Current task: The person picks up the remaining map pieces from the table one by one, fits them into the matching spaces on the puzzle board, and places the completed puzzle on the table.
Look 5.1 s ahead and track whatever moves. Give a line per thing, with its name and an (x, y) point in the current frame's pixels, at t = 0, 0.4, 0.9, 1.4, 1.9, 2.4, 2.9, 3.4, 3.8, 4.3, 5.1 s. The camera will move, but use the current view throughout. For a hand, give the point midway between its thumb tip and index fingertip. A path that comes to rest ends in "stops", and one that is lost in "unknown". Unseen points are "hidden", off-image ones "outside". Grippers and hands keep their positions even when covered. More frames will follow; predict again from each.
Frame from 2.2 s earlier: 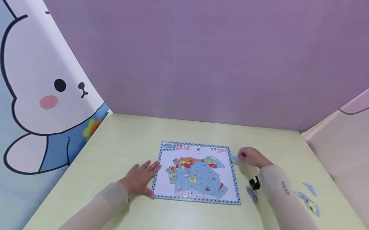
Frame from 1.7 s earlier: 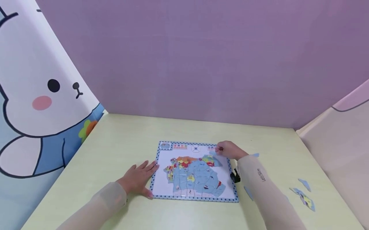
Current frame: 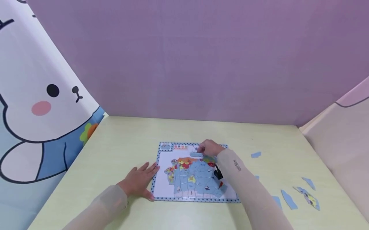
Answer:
oblong light blue puzzle piece: (196, 155) (196, 155) (197, 155) (188, 155) stops
right hand: (198, 155) (198, 156) (198, 154) (190, 154) (187, 155) (186, 156) (186, 156) (189, 155) (218, 150) (248, 152) (255, 156)

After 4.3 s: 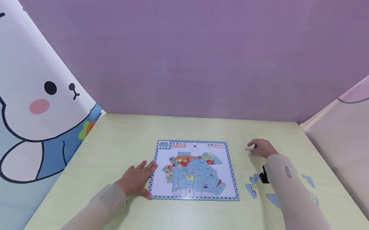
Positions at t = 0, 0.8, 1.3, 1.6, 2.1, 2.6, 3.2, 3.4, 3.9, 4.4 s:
small light blue puzzle piece: (256, 153) (256, 153) (256, 153) (256, 154) (254, 154) (242, 149) (224, 150) (219, 149) (204, 149) hidden
right hand: (248, 150) (255, 154) (257, 156) (258, 156) (257, 154) (244, 149) (227, 151) (222, 149) (206, 149) unknown

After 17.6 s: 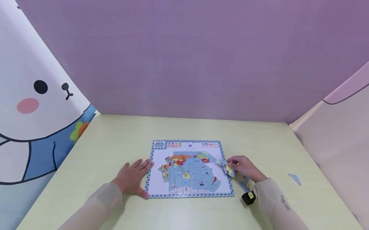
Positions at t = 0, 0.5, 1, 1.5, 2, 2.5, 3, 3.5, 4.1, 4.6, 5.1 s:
blue and yellow South America puzzle piece: (227, 169) (221, 170) (219, 171) (218, 171) stops
right hand: (227, 165) (221, 167) (218, 166) (217, 167) (216, 168) (215, 170) (213, 169) (211, 168) (212, 168) (238, 166) (278, 189)

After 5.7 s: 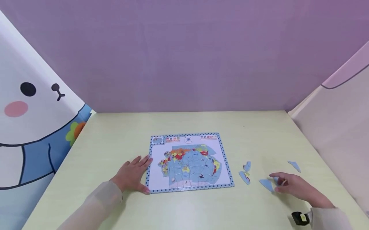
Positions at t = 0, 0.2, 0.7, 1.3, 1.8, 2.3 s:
triangular light blue puzzle piece: (266, 184) (266, 184) (266, 184) (266, 184) (267, 186) (264, 193)
right hand: (271, 183) (267, 183) (265, 183) (264, 185) (265, 186) (265, 189)

